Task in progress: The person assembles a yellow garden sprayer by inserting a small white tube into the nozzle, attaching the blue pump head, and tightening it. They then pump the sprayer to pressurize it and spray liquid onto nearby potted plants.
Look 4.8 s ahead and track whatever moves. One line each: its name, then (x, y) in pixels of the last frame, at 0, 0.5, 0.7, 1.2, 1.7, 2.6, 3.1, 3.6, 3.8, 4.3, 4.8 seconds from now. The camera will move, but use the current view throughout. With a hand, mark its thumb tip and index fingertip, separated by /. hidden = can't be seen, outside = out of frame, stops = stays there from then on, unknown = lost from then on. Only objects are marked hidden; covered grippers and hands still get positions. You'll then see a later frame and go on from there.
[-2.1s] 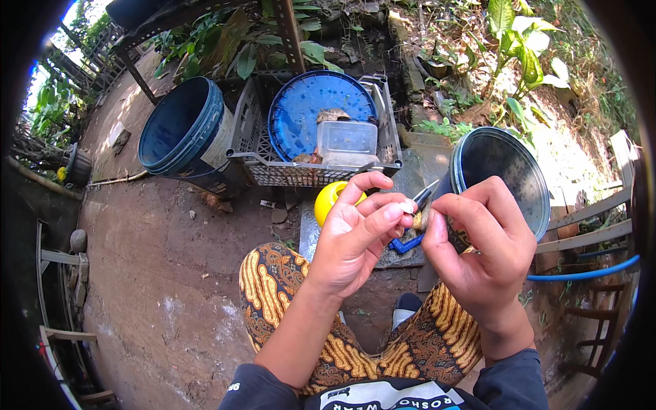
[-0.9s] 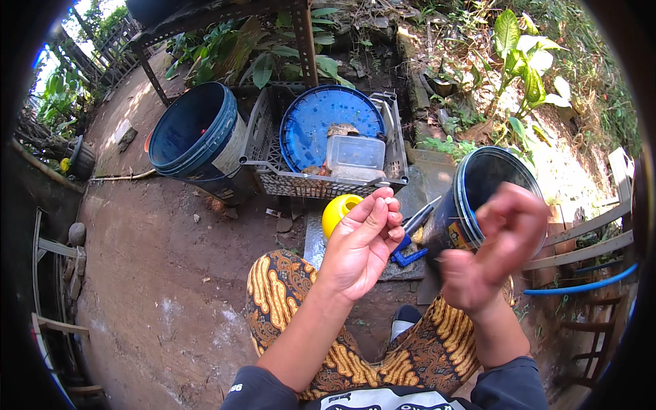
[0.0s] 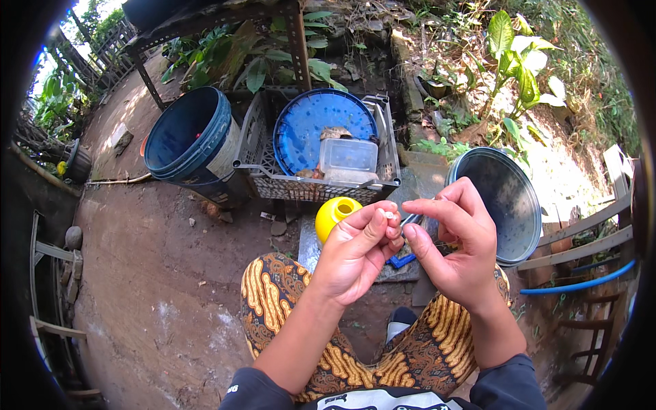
small white nozzle insert: (390, 215) (394, 217) (394, 217) (406, 277) (409, 297) (361, 204) (289, 220) (222, 234) hidden hidden hidden
left hand: (373, 214)/(391, 206) (377, 217)/(394, 206) (379, 216)/(394, 208) (395, 270)/(405, 272) (392, 298)/(407, 291) (357, 199)/(363, 194) (353, 202)/(353, 196) (215, 230)/(225, 226) (188, 274)/(193, 267) (284, 158)/(285, 154) (263, 237)/(260, 231)
right hand: (412, 233)/(413, 204) (419, 231)/(425, 212) (424, 226)/(428, 211) (437, 208)/(438, 200) (445, 206)/(445, 201) (432, 220)/(434, 212) (422, 261)/(426, 239) (422, 265)/(424, 242) (428, 271)/(432, 256) (396, 225)/(386, 211) (374, 193)/(363, 185)

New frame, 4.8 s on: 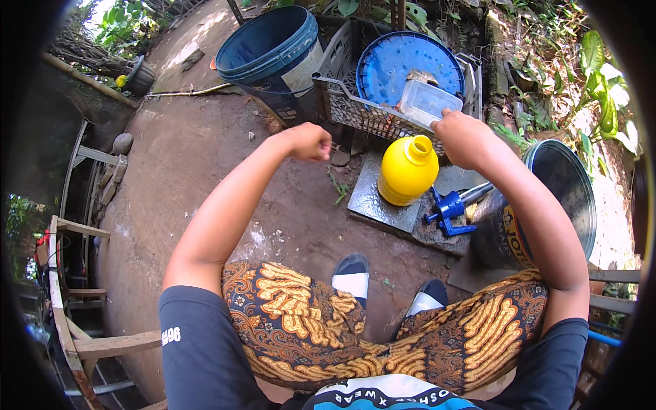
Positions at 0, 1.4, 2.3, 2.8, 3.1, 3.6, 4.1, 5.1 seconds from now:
small white nozzle insert: hidden hidden hidden hidden hidden (396, 76) (412, 71) (418, 79)
left hand: (324, 161)/(322, 154) (304, 154)/(305, 153) (346, 140)/(346, 134) (328, 142)/(327, 137) (338, 106)/(335, 97) (378, 77)/(388, 61) (403, 81)/(404, 60) (404, 92)/(406, 68)
right hand: (453, 144)/(443, 133) (350, 174)/(350, 174) (351, 134)/(353, 131) (358, 125)/(360, 122) (372, 107)/(371, 102) (425, 80)/(429, 72) (430, 89)/(440, 83) (433, 93)/(442, 89)

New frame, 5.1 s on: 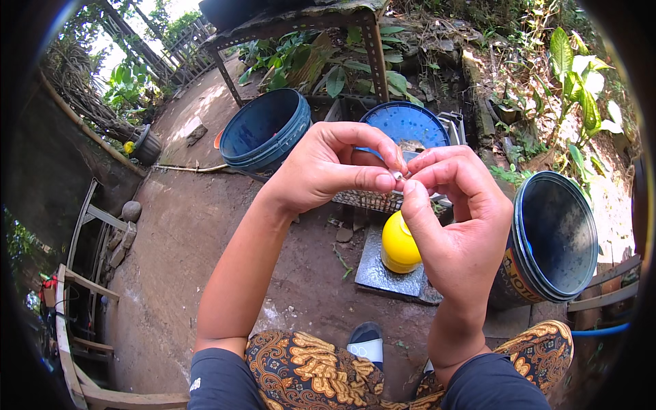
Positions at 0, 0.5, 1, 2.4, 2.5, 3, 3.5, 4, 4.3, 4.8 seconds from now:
small white nozzle insert: (398, 175) (400, 174) (400, 175) (398, 160) (398, 160) hidden hidden hidden (402, 154) (409, 159)
thin wire: hidden hidden hidden hidden hidden hidden hidden (428, 145) (429, 164) (434, 180)
left hand: (387, 189)/(387, 167) (391, 189)/(391, 165) (391, 190)/(390, 168) (387, 168)/(392, 153) (386, 166)/(393, 153) (393, 176)/(396, 170) (388, 140)/(393, 128) (378, 145)/(381, 129) (391, 145)/(397, 138) (397, 151)/(402, 144)
right hand: (410, 189)/(417, 183) (413, 188)/(420, 183) (411, 187)/(419, 183) (418, 174)/(418, 173) (419, 173)/(419, 172) (415, 172)/(413, 168) (408, 169)/(405, 162) (419, 163)/(426, 141) (420, 175)/(444, 155) (421, 175)/(446, 163)

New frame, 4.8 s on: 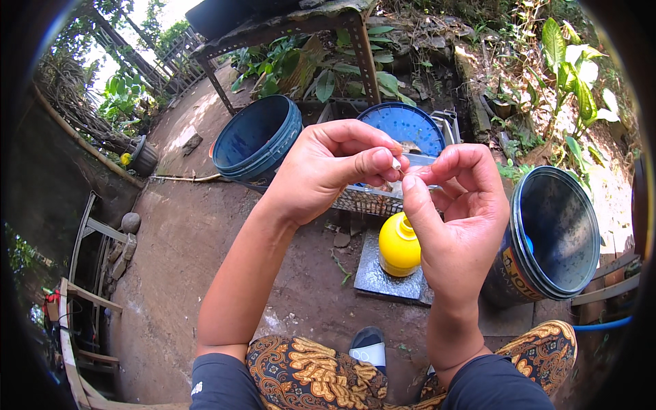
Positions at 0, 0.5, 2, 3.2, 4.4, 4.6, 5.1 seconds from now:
right hand: (409, 181)/(435, 167) (409, 180)/(433, 170) (407, 181)/(433, 175) (411, 176)/(439, 179) (413, 177)/(445, 185) stops

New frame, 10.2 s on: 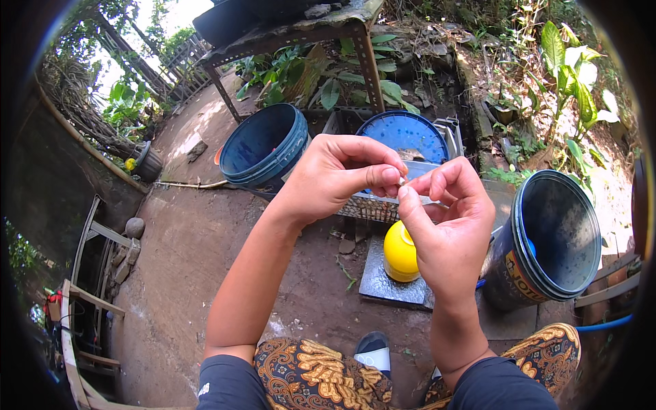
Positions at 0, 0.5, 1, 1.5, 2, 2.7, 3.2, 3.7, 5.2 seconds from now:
small white nozzle insert: (401, 181) (400, 167) (391, 161) (349, 275) (341, 280) (340, 274) (339, 268) (335, 271) hidden
left hand: (395, 173)/(399, 168) (391, 164)/(395, 156) (385, 161)/(387, 157) (346, 276)/(347, 273) (341, 281)/(343, 279) (343, 272)/(346, 270) (331, 269)/(339, 263) (330, 272)/(339, 268) (327, 256)/(332, 247)
right hand: (407, 189)/(430, 195) (428, 173)/(442, 170) (396, 172)/(398, 161) (371, 280)/(370, 277) (372, 276)/(373, 274) (366, 279)/(366, 276) (336, 272)/(335, 262) (335, 275)/(332, 265) (340, 265)/(333, 249)

